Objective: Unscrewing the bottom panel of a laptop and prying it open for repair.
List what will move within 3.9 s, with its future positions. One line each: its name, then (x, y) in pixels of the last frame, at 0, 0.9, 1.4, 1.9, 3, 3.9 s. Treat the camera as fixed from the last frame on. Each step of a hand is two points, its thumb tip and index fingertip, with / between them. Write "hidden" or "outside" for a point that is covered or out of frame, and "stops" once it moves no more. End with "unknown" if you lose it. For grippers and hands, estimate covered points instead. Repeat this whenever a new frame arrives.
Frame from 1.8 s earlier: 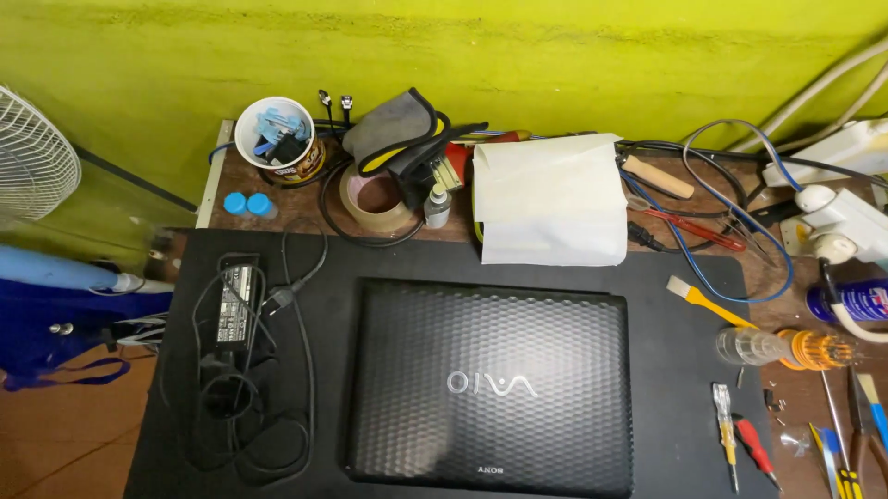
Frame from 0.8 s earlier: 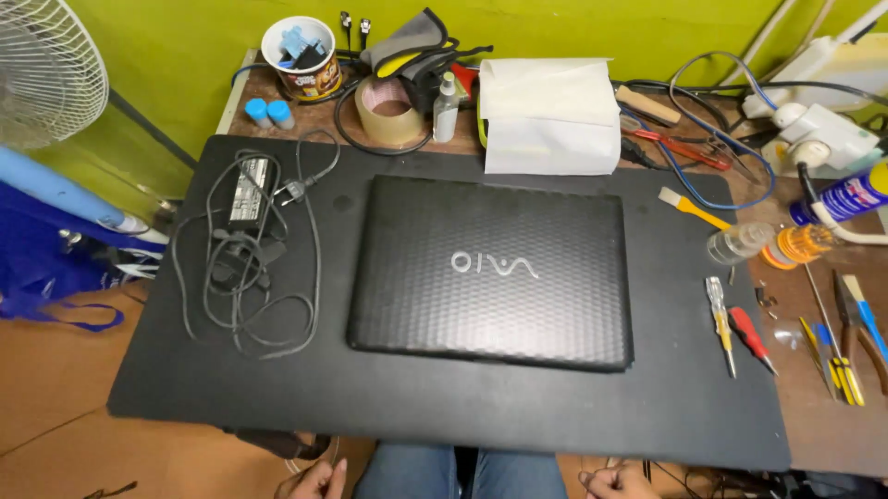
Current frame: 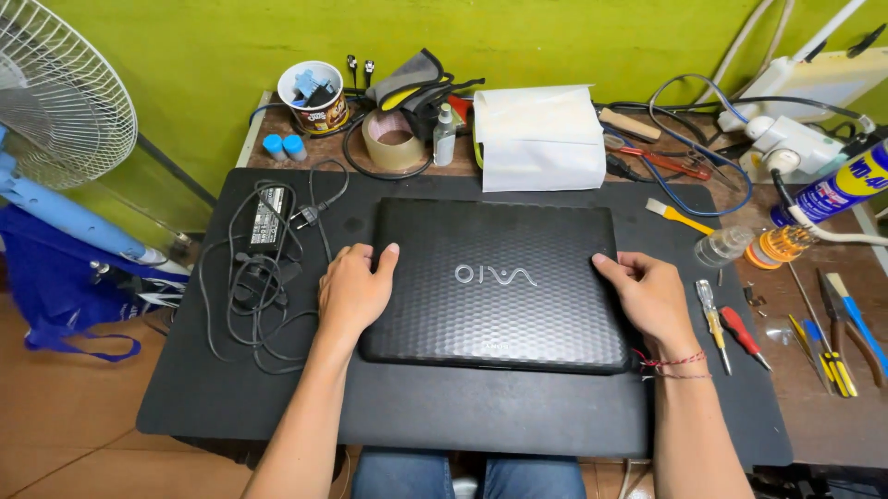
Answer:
black Sony VAIO laptop: (495, 281) (562, 253) (590, 240) (525, 223) (484, 289) (494, 274)
left hand: (390, 247)/(372, 258) (439, 249)/(419, 247) (476, 263)/(456, 265) (426, 371)/(477, 368) (363, 236)/(364, 235) (387, 209)/(385, 208)
right hand: (600, 259)/(611, 262) (714, 250)/(652, 227) (671, 200)/(631, 162) (623, 123)/(653, 88) (629, 277)/(613, 282) (605, 231)/(604, 241)

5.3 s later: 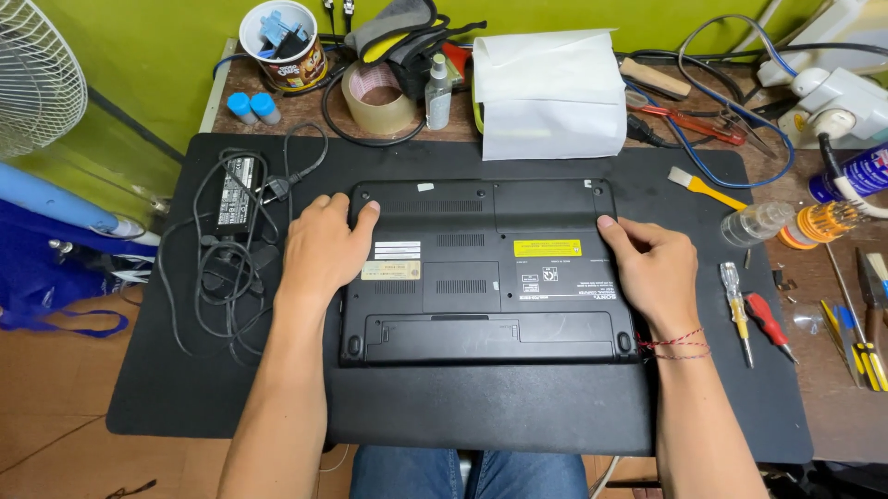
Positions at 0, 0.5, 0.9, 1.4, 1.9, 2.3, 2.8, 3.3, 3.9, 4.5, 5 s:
red-handled screwdriver: (769, 324) (769, 324) (769, 324) (757, 309) (707, 291) (712, 278) (715, 298) (589, 307) (530, 287) (554, 205) (639, 233)
clear and yellow tester screwdriver: (737, 310) (737, 310) (737, 310) (741, 298) (686, 282) (661, 301) stops
left hand: (370, 206)/(348, 212) (373, 215)/(348, 237) (377, 207)/(349, 232) (505, 212)/(481, 208) (500, 226)/(478, 220) (476, 226)/(458, 220) (482, 239)/(472, 235) (555, 345)/(552, 342) (482, 272)/(481, 262) (355, 223)/(340, 201) (360, 202)/(355, 181)
right hand: (606, 224)/(610, 224) (607, 225)/(612, 218) (615, 234)/(626, 220) (735, 304)/(748, 304) (689, 285)/(696, 285) (690, 260)/(680, 254) (728, 266)/(733, 250) (613, 276)/(615, 277) (525, 300)/(511, 276) (567, 191)/(558, 194) (664, 206)/(642, 217)

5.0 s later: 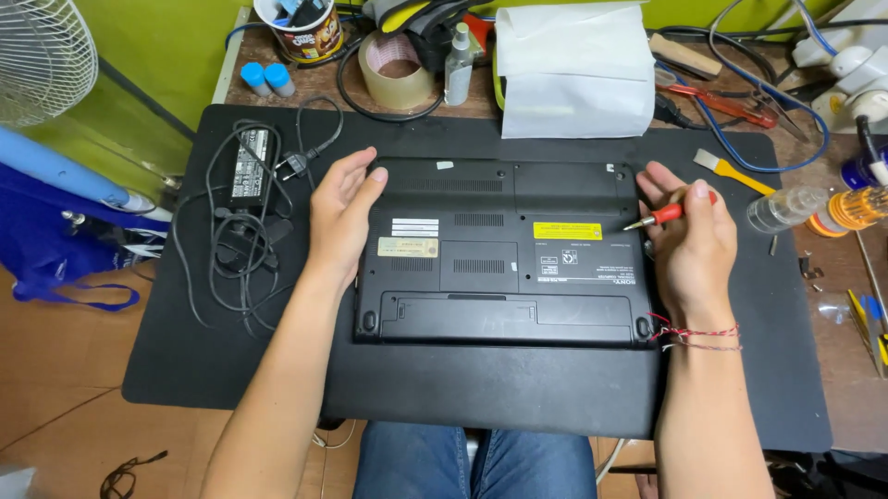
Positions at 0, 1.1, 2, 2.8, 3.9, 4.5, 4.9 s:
red-handled screwdriver: (669, 213) (580, 206) (423, 248) (404, 227) (382, 270) (375, 272) (373, 274)
right hand: (699, 183)/(673, 196) (592, 183)/(596, 191) (404, 259)/(413, 241) (397, 240)/(418, 213) (386, 289)/(389, 262) (383, 282)/(382, 266) (380, 277)/(385, 266)

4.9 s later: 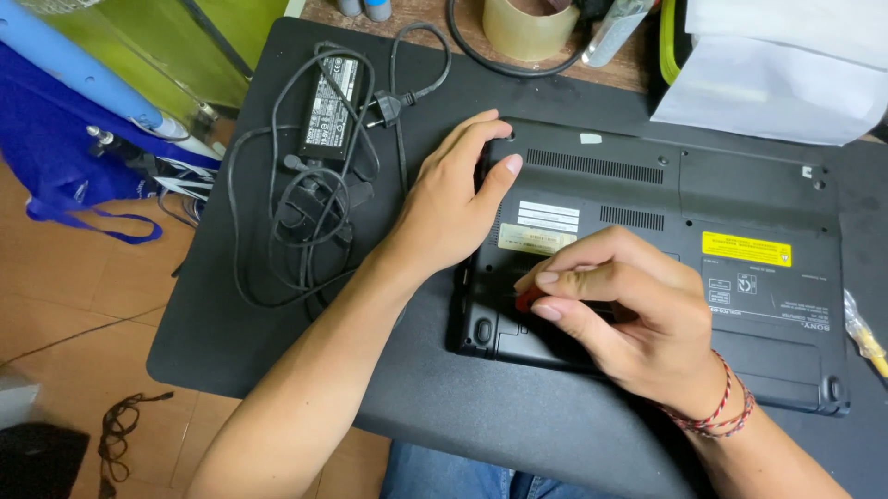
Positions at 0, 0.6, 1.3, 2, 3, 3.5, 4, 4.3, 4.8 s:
right hand: (540, 303)/(549, 289) (556, 302)/(538, 293) (526, 324)/(553, 300) (544, 301)/(551, 291) (530, 312)/(541, 303) (532, 326)/(530, 312) (542, 314)/(530, 310) (546, 319)/(530, 310) (550, 309)/(543, 305)

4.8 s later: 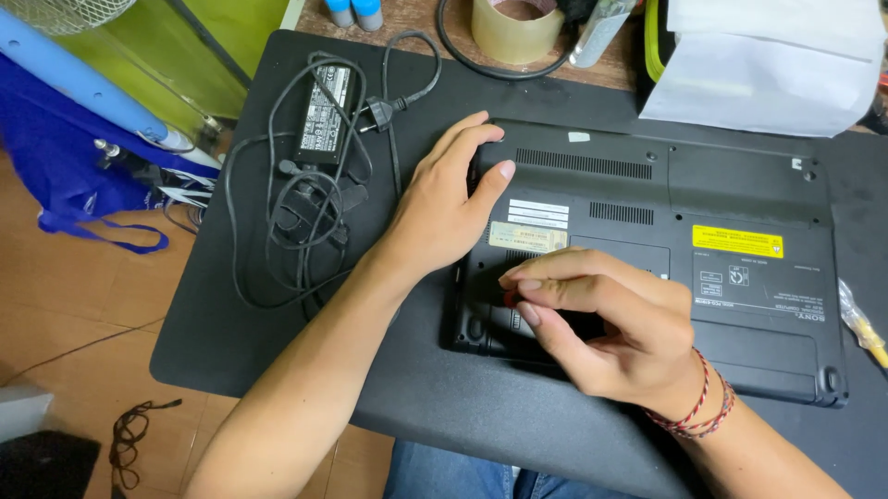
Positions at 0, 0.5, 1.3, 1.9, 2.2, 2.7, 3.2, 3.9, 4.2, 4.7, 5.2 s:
right hand: (532, 299)/(526, 295) (539, 297)/(522, 293) (515, 305)/(521, 295) (521, 312)/(526, 302) (531, 311)/(528, 302) (511, 319)/(521, 304) (504, 324)/(524, 305) (523, 314)/(522, 304) (524, 311)/(513, 307) (520, 309)/(521, 294) (529, 324)/(521, 314)

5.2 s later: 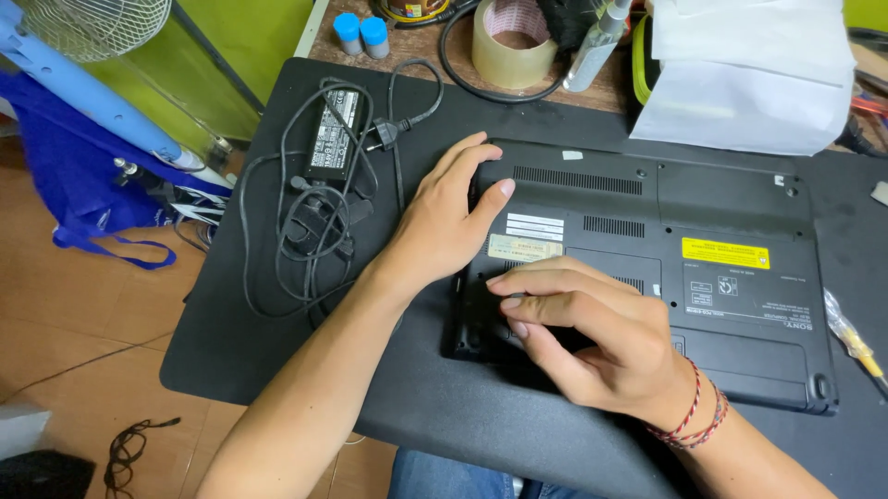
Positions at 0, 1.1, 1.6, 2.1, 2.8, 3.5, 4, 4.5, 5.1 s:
left hand: (503, 184)/(498, 154) (504, 182)/(499, 154) (504, 185)/(499, 155) (503, 183)/(498, 154) (504, 182)/(499, 153) (505, 180)/(502, 152) (494, 172)/(506, 151) (521, 307)/(542, 281) (540, 316)/(537, 275)
right hand: (523, 322)/(516, 313) (520, 311)/(520, 297) (511, 319)/(520, 305) (510, 316)/(520, 302) (513, 313)/(527, 298) (513, 319)/(531, 301) (543, 296)/(532, 288) (548, 300)/(573, 253) (583, 240)/(575, 219)

